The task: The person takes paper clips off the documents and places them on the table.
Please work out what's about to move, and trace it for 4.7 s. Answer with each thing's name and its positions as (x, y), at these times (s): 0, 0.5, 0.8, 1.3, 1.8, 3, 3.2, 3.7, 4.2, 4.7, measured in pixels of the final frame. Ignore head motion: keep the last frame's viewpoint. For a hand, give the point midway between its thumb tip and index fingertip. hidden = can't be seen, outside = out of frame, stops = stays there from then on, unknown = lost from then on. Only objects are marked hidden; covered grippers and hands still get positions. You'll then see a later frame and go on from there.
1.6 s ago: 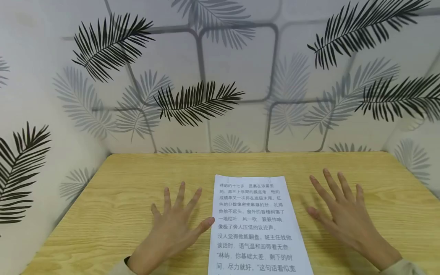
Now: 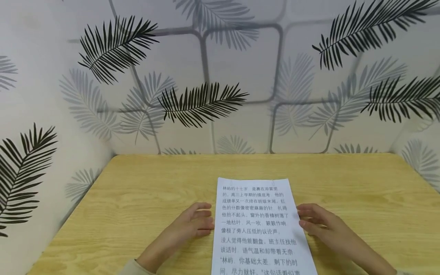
stack of printed white documents: (258, 231) (257, 232) (252, 236) (248, 229) (257, 189) (246, 176) (246, 187) (253, 191) (243, 206) (240, 208)
silver paper clip: (275, 183) (275, 183) (263, 191) (274, 172) (290, 117) (280, 114) (280, 125) (284, 126) hidden hidden
left hand: (215, 205) (212, 205) (222, 219) (215, 205) (217, 167) (198, 143) (200, 146) (204, 150) (208, 153) (209, 154)
right hand: (292, 208) (294, 206) (291, 213) (288, 205) (295, 160) (295, 139) (297, 141) (298, 139) (283, 139) (281, 147)

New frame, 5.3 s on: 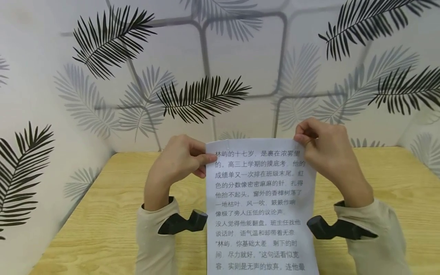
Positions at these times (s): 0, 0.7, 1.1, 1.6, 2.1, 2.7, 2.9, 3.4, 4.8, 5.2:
stack of printed white documents: (260, 205) (267, 201) (266, 198) (262, 195) (262, 197) (270, 198) (274, 201) (267, 203) (263, 209) (272, 222)
silver paper clip: hidden hidden hidden hidden hidden hidden hidden (318, 131) (336, 151) (345, 202)
silver paper clip: (228, 145) (233, 139) (234, 134) (236, 128) (234, 129) (241, 132) (242, 135) (239, 135) (231, 146) (237, 159)
left hand: (217, 160) (222, 154) (222, 148) (221, 140) (221, 141) (228, 146) (228, 149) (224, 147) (220, 161) (226, 172)
right hand: (293, 138) (300, 131) (301, 129) (302, 128) (306, 128) (314, 130) (314, 131) (317, 133) (329, 151) (339, 191)

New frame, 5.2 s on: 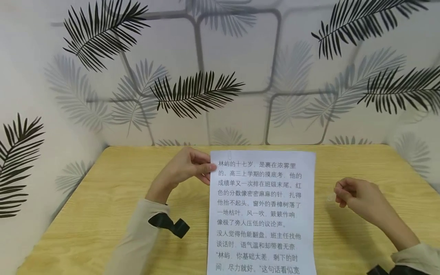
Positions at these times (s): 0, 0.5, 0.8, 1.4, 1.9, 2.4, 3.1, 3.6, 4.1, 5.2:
stack of printed white documents: (261, 215) (263, 226) (261, 229) (259, 241) (253, 243) (252, 243) (252, 245) (255, 242) (256, 236) (256, 233)
silver paper clip: (331, 197) (320, 206) stops
silver paper clip: (230, 155) (231, 167) (228, 173) (230, 184) (231, 185) (231, 187) (235, 179) (261, 161) (320, 191) (318, 200)
left hand: (218, 167) (221, 177) (218, 183) (220, 191) (219, 191) (218, 192) (218, 191) (216, 190) stops
right hand: (326, 187) (316, 198) (316, 190) (238, 171) (226, 179) (230, 181) (237, 173) (264, 157) (315, 181) (312, 188)

